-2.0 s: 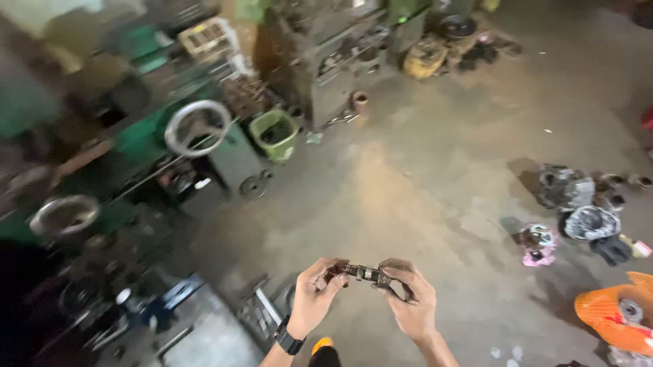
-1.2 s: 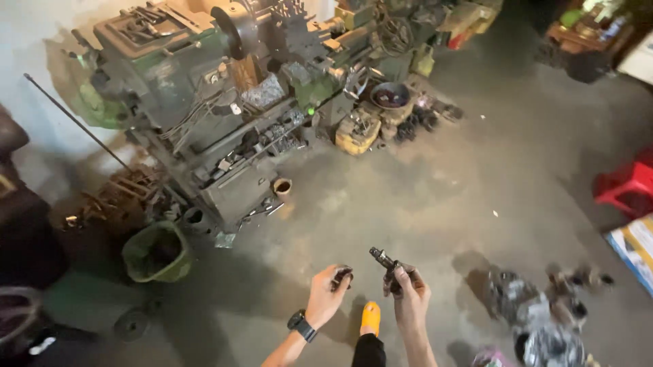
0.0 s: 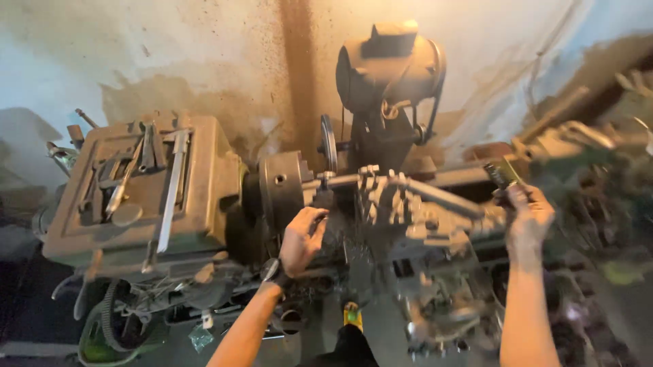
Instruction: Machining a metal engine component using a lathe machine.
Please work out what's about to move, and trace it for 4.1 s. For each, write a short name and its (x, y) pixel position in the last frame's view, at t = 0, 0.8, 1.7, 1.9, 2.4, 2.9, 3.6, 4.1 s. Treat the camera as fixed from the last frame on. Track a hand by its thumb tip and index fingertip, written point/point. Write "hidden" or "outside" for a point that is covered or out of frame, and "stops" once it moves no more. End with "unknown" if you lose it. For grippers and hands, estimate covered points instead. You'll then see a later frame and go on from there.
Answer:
small steel camshaft: (502, 181) (377, 160) (374, 153) (373, 151) (369, 155) (367, 156) (368, 156) (362, 160)
left hand: (325, 222)/(325, 212) (376, 179)/(359, 151) (380, 162)/(372, 143) (374, 157)/(368, 143) (373, 158)/(367, 143) (369, 163)/(365, 147) (374, 164)/(367, 138) (394, 151)/(379, 155)
right hand: (515, 188)/(514, 184) (395, 158)/(391, 147) (378, 156)/(376, 146) (385, 153)/(389, 141) (387, 152)/(385, 152) (391, 156)/(387, 153) (385, 151)/(388, 163) (387, 153)/(385, 156)

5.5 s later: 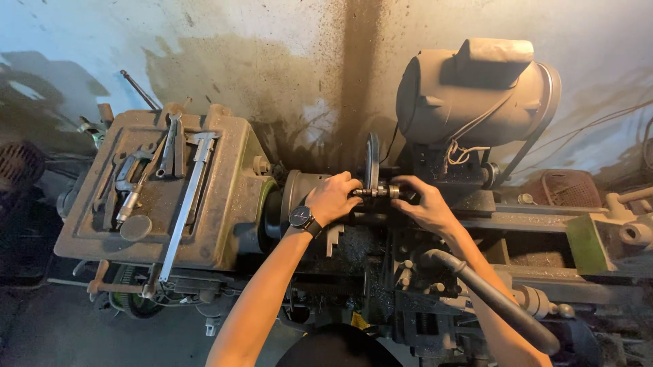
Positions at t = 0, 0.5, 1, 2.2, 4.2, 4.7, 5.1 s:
small steel camshaft: (380, 192) (381, 194) (379, 187) (362, 189) (343, 183) stops
left hand: (361, 201)/(359, 187) (361, 203)/(360, 191) (360, 195)/(358, 183) (339, 197)/(336, 191) (261, 299)/(250, 305) (204, 283)/(182, 274) (229, 276)/(227, 280)
right hand: (392, 204)/(394, 179) (397, 207)/(398, 184) (392, 199)/(393, 178) outside (386, 190)/(378, 171) unknown

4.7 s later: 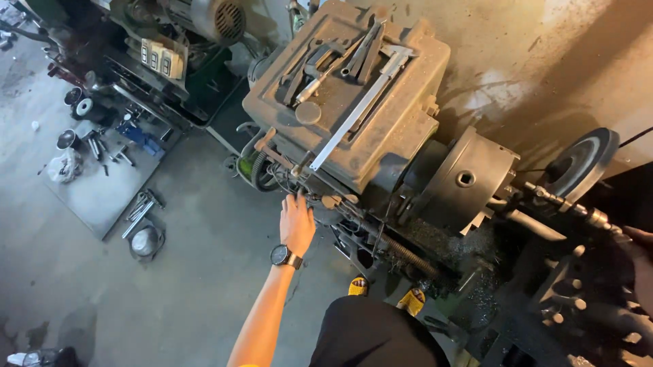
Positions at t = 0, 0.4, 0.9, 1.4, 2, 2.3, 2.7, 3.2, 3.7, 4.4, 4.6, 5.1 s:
small steel camshaft: (503, 208) (503, 207) (504, 207) (517, 218) (512, 217) (511, 215) (510, 214) (510, 212) (514, 212) (510, 210) (514, 210) (508, 208)
left hand: (310, 210)/(299, 190) (335, 218)/(330, 220) (437, 253)/(443, 237) (482, 211)/(486, 201) (484, 212)/(488, 202) (484, 212)/(487, 202) (486, 211)/(487, 202) (488, 207)/(485, 200) (492, 210)/(497, 198) (484, 203)/(488, 199) (490, 208)/(493, 198) (488, 205)/(488, 199)

